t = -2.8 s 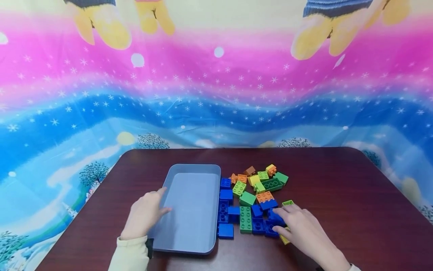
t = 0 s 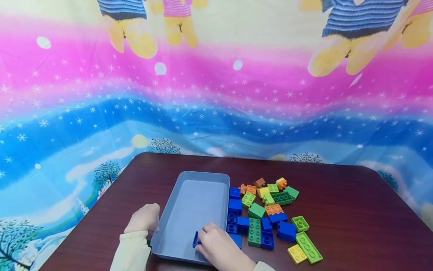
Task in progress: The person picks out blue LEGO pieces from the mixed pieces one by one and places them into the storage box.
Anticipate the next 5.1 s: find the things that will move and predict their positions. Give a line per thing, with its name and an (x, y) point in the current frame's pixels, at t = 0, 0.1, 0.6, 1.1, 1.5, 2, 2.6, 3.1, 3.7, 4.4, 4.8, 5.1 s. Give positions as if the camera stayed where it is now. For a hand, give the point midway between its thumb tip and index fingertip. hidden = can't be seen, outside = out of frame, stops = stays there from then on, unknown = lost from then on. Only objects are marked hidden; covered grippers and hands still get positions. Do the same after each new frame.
blue square brick: (198, 241) (198, 243) (198, 251) stops
tall blue square brick: (286, 231) (286, 231) (286, 231) (286, 231) (285, 231) (283, 230) (284, 232) (281, 226) (248, 217) (209, 221) (205, 228) (205, 232)
right hand: (199, 248) (198, 251) (200, 257) (215, 228) (260, 213) (282, 233) (287, 235) (284, 229) (249, 220) (212, 226) (206, 232) (205, 235)

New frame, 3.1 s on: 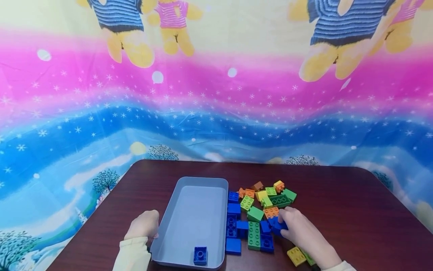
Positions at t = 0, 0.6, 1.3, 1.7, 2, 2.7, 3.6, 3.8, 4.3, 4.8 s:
tall blue square brick: (280, 227) (247, 219) (209, 225) (205, 232) (205, 237) stops
right hand: (283, 230) (249, 223) (211, 230) (206, 236) (205, 240) (207, 242) (240, 219) (251, 218) (269, 223) (276, 228)

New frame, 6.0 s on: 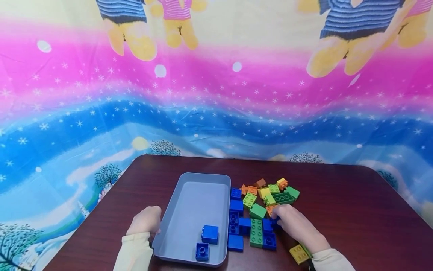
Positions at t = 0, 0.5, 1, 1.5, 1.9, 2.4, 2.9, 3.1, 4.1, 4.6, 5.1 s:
narrow blue brick: (276, 221) (274, 219) (268, 213) (258, 210) (253, 209) (241, 210) (230, 214) (226, 215) (219, 211) (215, 220) (215, 222)
right hand: (277, 224) (277, 219) (271, 214) (261, 212) (254, 210) (242, 211) (231, 214) (227, 215) (219, 216) (214, 222) (214, 225)

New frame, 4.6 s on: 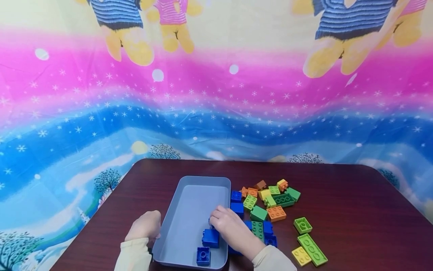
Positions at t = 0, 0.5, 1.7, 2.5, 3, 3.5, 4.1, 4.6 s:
small blue brick: (268, 228) (268, 228) (268, 228) (268, 228) (268, 228) (268, 228) (268, 225) (262, 220)
right hand: (214, 225) (214, 228) (215, 233) (239, 222) (262, 229) (267, 234) (268, 227) (263, 222)

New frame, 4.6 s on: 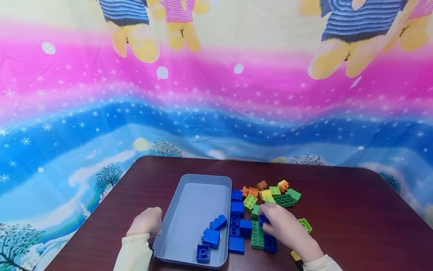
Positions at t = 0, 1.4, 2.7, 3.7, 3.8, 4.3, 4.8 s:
small blue brick: (263, 220) (220, 248) (215, 255) stops
right hand: (264, 222) (220, 253) (218, 268) (222, 250) (227, 244) (246, 234) (259, 246)

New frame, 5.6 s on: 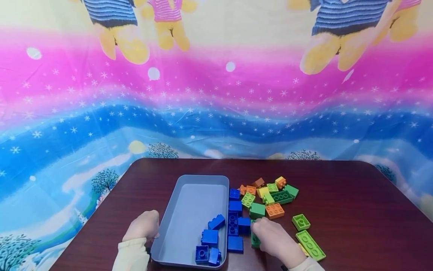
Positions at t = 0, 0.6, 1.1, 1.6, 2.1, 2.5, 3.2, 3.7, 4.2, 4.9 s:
right hand: (263, 244) (262, 242) (262, 235) (267, 232) (265, 224) (243, 221) (190, 238) (181, 245) (180, 260) (183, 264)

